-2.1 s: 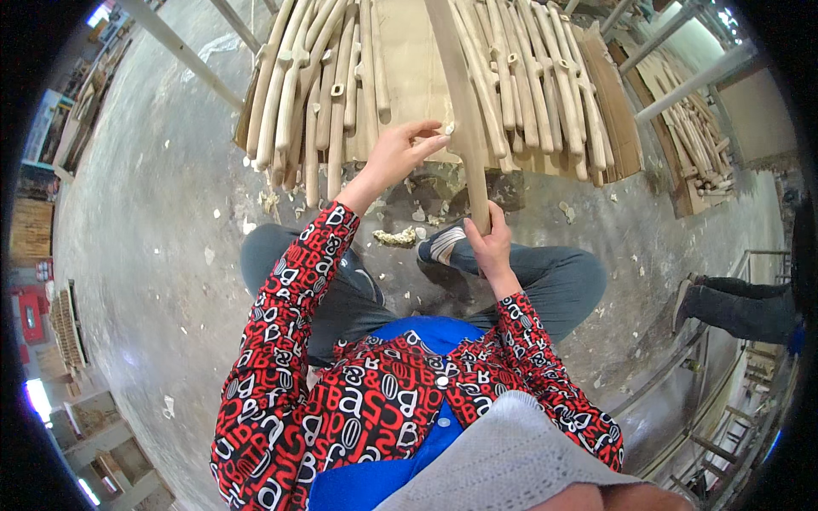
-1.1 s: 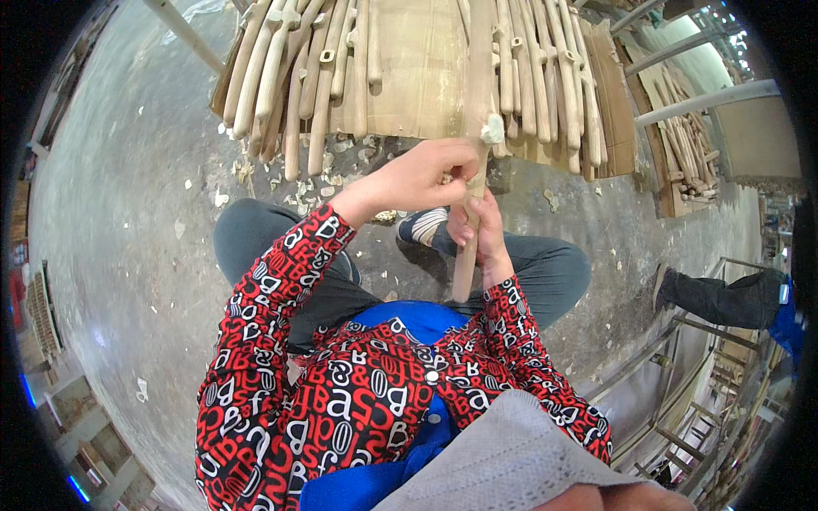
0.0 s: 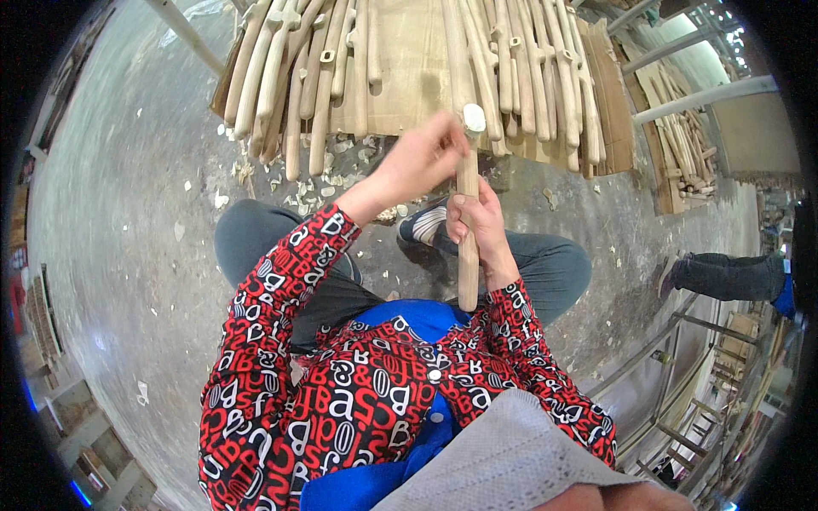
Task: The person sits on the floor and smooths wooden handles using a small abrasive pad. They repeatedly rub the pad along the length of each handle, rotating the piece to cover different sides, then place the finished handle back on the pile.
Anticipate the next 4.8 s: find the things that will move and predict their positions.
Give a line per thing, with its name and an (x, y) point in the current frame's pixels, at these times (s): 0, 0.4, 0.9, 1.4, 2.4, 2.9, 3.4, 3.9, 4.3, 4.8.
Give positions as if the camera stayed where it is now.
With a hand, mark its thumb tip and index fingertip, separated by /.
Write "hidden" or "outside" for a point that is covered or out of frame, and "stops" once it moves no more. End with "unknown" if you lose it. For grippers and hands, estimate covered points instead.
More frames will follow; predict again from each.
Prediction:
wooden handle with side socket: (465, 121) (456, 122) (451, 118) (460, 113) (475, 113) (482, 110) (466, 112) (482, 110) (480, 113) (461, 118)
crumpled yellowish wad: hidden hidden hidden hidden hidden hidden hidden (437, 159) (429, 150) (419, 138)
left hand: (468, 152)/(462, 145) (456, 133)/(448, 118) (461, 135)/(452, 120) (467, 143)/(461, 129) (450, 122)/(454, 120) (459, 130)/(466, 141) (447, 130)/(449, 135) (450, 130)/(454, 138) (455, 132)/(454, 141) (441, 133)/(439, 124)
right hand: (459, 196)/(454, 178) (447, 199)/(447, 180) (437, 207)/(434, 186) (436, 213)/(431, 190) (438, 195)/(455, 154) (445, 190)/(463, 155) (452, 187)/(480, 154) (447, 194)/(465, 159) (450, 196)/(462, 164) (453, 197)/(448, 172)

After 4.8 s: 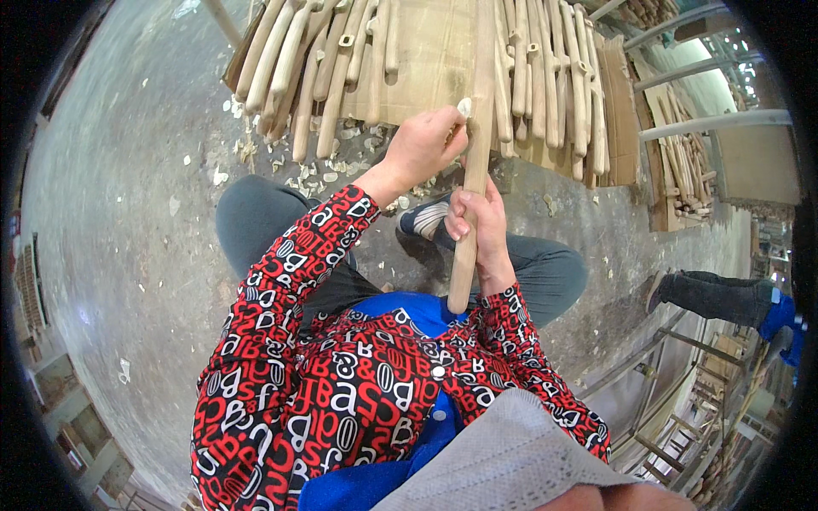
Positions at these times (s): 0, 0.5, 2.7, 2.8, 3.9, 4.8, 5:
wooden handle with side socket: (482, 115) (451, 122) (458, 131) (457, 129) (478, 122) (489, 124) (471, 130)
crumpled yellowish wad: (438, 130) (429, 117) hidden hidden (422, 154) (435, 128) (422, 130)
left hand: (461, 127)/(460, 119) (427, 96)/(438, 101) (439, 138)/(432, 131) (438, 136)/(432, 130) (454, 124)/(455, 131) (461, 141)/(468, 117) (442, 147)/(448, 125)
right hand: (467, 191)/(463, 167) (484, 205)/(445, 175) (458, 227)/(447, 195) (457, 225)/(446, 193) (455, 223)/(457, 179) (484, 224)/(465, 180) (477, 235)/(455, 193)

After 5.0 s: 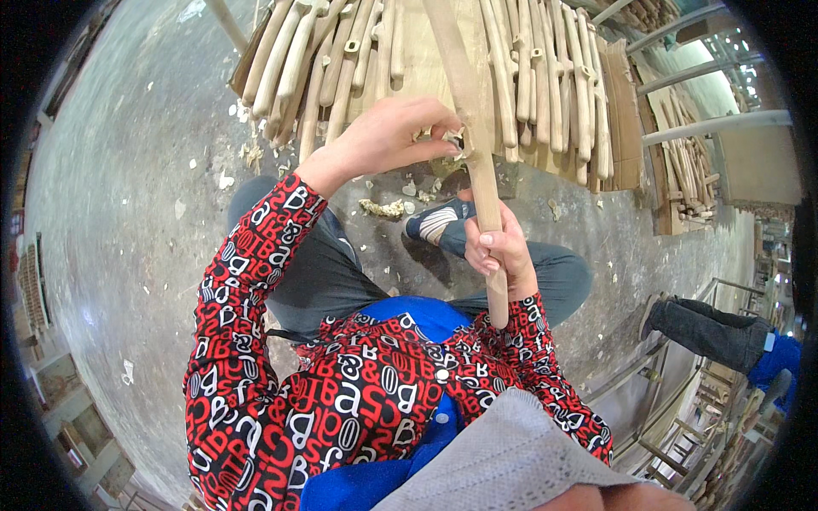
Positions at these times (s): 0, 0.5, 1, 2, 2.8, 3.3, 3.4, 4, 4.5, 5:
wooden handle with side socket: (477, 133) (471, 133) (541, 100) hidden hidden hidden hidden hidden hidden hidden
wooden handle with side socket: hidden hidden hidden (384, 48) (590, 69) (548, 67) stops
wooden handle with side socket: hidden hidden hidden hidden hidden hidden hidden (439, 71) (440, 87) (443, 91)
crumpled yellowish wad: (428, 133) (370, 104) (312, 81) (234, 85) (251, 80) (257, 86) (273, 80) hidden hidden hidden
left hand: (449, 149)/(454, 127) (451, 160)/(455, 150) (301, 39)/(314, 45) (212, 58)/(221, 65) (217, 52)/(226, 63) (226, 45)/(238, 36) (245, 29)/(262, 21) (389, 62)/(382, 64) (416, 91)/(411, 100) (417, 93)/(415, 96)
right hand: (484, 237)/(461, 196) (500, 240)/(462, 199) (530, 155)/(532, 147) (378, 103)/(384, 108) (568, 91)/(579, 89) (316, 81)/(309, 88) (324, 73)/(320, 78) (420, 155)/(428, 139) (433, 194)/(453, 166) (424, 198)/(439, 171)

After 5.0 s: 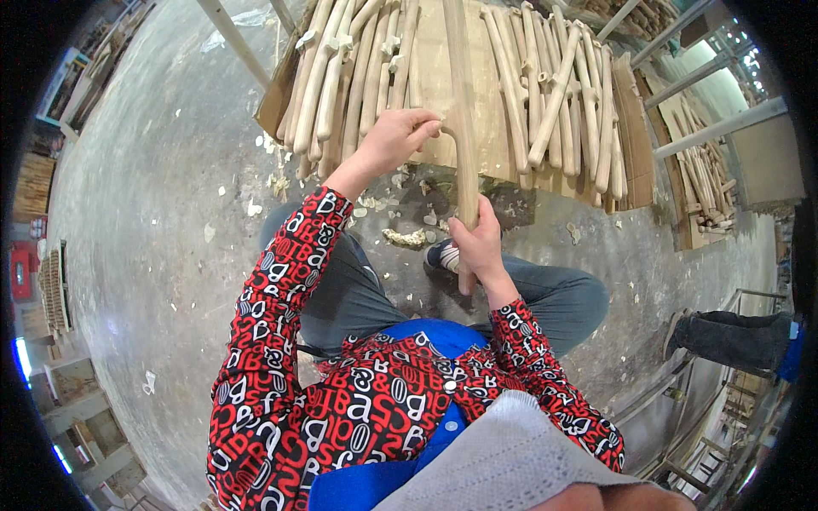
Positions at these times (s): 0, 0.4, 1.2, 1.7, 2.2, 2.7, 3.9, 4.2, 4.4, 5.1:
left hand: (439, 123)/(438, 126) (435, 118)/(431, 124) (437, 124)/(432, 134) (431, 127)/(423, 129) (439, 126)/(435, 128) (435, 114)/(434, 115) (429, 124)/(426, 122) (434, 119)/(430, 122) (443, 136)/(443, 140) (460, 132)/(460, 141)
right hand: (450, 221)/(463, 196) (454, 219)/(472, 190) (461, 224)/(478, 193) (461, 227)/(475, 195) (462, 226)/(472, 200) (458, 221)/(473, 193) (461, 223)/(479, 193) (441, 222)/(444, 201) stops

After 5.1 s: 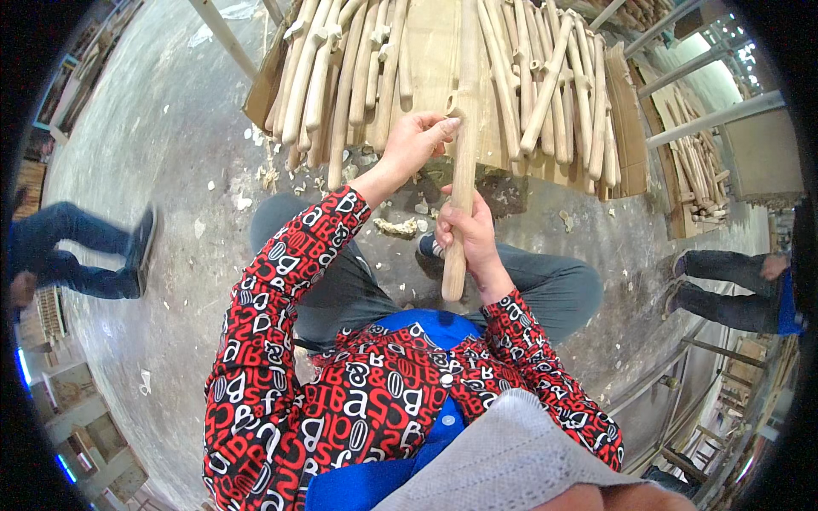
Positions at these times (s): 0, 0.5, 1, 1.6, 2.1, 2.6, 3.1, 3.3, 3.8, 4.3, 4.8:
wooden handle with side socket: (467, 109) (468, 111) (469, 111) (458, 113) (496, 117) (537, 100) (600, 80) (576, 78) (544, 94) hidden hidden
bunch of wooden handles: hidden hidden hidden hidden hidden hidden (311, 71) (311, 71) (313, 71) (272, 59) (312, 50)
crumpled yellowish wad: hidden (426, 157) (427, 154) (420, 156) (410, 141) (274, 108) hidden hidden hidden hidden hidden
left hand: (457, 123)/(456, 132) (453, 126)/(454, 130) (452, 127)/(456, 129) (441, 125)/(444, 127) (422, 113)/(422, 109) (251, 75)/(262, 81) (274, 95)/(286, 100) (277, 85)/(281, 96) (251, 103)/(259, 103) (254, 132)/(256, 132) (283, 130)/(293, 133)
right hand: (445, 209)/(447, 190) (435, 214)/(444, 194) (437, 212)/(446, 190) (442, 209)/(462, 184) (516, 207)/(491, 197) (532, 149)/(530, 146) (582, 95)/(590, 94) (564, 81)/(583, 72) (331, 116)/(321, 126) (260, 121)/(247, 134) (311, 126)/(306, 123)

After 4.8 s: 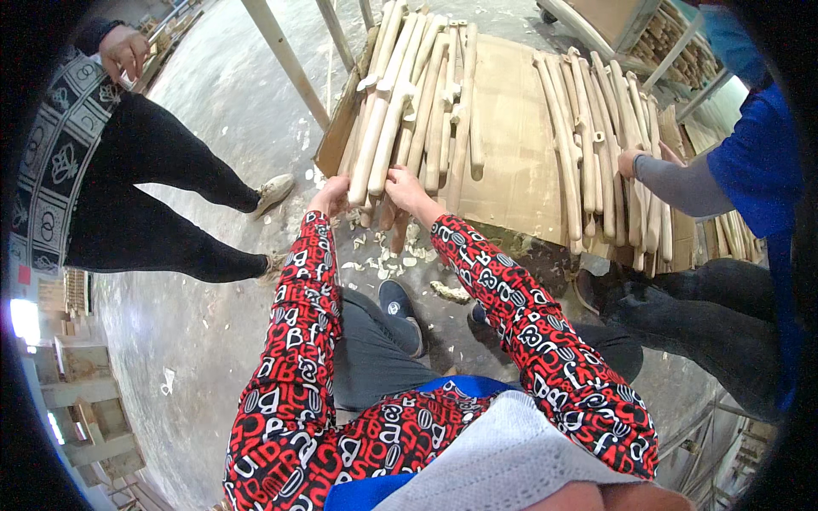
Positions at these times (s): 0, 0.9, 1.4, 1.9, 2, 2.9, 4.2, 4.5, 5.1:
wooden handle with side socket: hidden (536, 136) (557, 165) (611, 162) (657, 163) (649, 185) stops
wooden handle with taped socket: hidden (493, 116) (493, 116) (493, 116) (493, 116) (477, 118) (482, 182) (469, 199) (493, 184)
crumpled yellowish wad: hidden (409, 150) hidden hidden hidden (355, 137) (447, 170) (455, 181) hidden
left hand: (356, 176)/(365, 180) (409, 119)/(410, 125) (459, 132)/(454, 159) (406, 113)/(415, 128) (380, 99)/(391, 120) (350, 102)/(357, 104) (453, 141)/(452, 143) (468, 147)/(473, 152) (500, 174)/(491, 170)
right hand: (383, 178)/(378, 174) (540, 247)/(542, 238) (571, 272)/(558, 272) (609, 253)/(611, 252) (650, 252)/(653, 251) (510, 198)/(517, 196) (510, 251)/(520, 225) (499, 265)/(494, 232) (493, 266)/(516, 236)

